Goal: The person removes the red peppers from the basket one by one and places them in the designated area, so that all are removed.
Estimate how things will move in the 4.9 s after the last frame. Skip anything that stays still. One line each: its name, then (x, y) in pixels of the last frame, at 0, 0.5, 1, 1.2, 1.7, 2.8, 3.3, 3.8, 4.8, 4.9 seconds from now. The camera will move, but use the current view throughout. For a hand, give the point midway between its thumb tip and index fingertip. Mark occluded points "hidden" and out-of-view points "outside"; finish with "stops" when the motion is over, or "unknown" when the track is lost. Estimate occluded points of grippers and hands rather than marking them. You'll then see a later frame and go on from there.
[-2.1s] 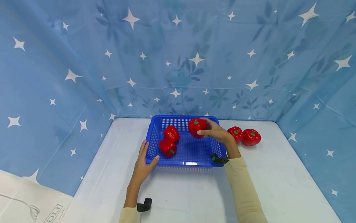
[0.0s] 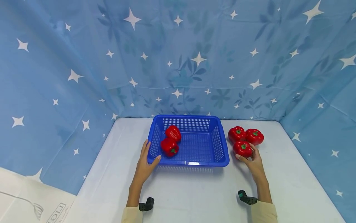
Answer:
right hand: (247, 149) (247, 149) (247, 148) (247, 149) (247, 149) (251, 146) (257, 136) (239, 121) (190, 125) (188, 126)

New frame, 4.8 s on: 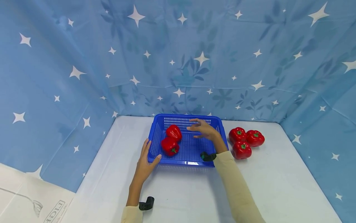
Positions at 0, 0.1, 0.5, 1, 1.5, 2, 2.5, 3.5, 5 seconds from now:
red bell pepper: (174, 133) (174, 133) (174, 133) (174, 132) (174, 132) (174, 133) (174, 132) (181, 127) (189, 119)
right hand: (191, 125) (190, 126) (183, 130) (179, 131) (178, 131) (177, 132) (177, 132) (182, 125) (191, 116)

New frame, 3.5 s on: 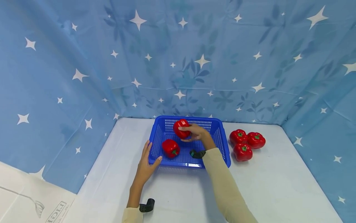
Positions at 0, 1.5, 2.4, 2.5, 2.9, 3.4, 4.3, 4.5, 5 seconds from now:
red bell pepper: (182, 129) (190, 121) (209, 125) (214, 125) (240, 127) (260, 136) (269, 158) (266, 158) (265, 157)
right hand: (183, 127) (192, 118) (213, 123) (218, 123) (246, 124) (265, 134) (275, 157) (272, 157) (269, 156)

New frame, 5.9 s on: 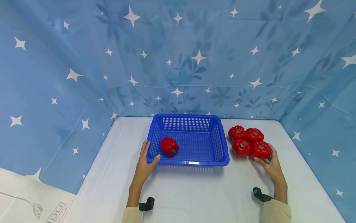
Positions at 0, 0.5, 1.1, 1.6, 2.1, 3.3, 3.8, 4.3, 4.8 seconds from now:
right hand: (265, 151) (264, 150) (265, 152) (267, 153) (270, 154) (282, 136) (252, 121) (223, 114) (201, 118)

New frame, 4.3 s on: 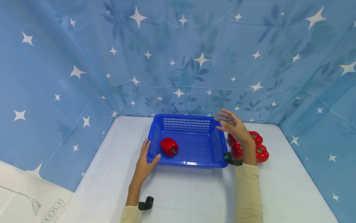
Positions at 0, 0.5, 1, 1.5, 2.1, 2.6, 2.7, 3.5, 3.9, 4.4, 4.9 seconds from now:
right hand: (224, 116) (203, 119) (186, 126) (175, 133) (172, 139) (170, 142) (169, 142) (167, 143) (168, 143) (169, 140) (172, 138)

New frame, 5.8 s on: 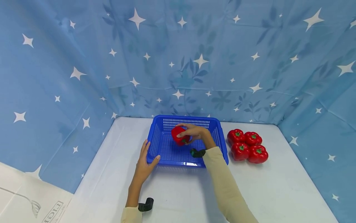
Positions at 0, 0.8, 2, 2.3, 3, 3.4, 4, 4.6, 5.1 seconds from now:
red bell pepper: (181, 136) (196, 134) (226, 140) (231, 142) (247, 152) (251, 158) (250, 171) (247, 168) (248, 166)
right hand: (179, 132) (197, 130) (230, 135) (238, 138) (254, 147) (256, 153) (256, 167) (251, 166) (251, 165)

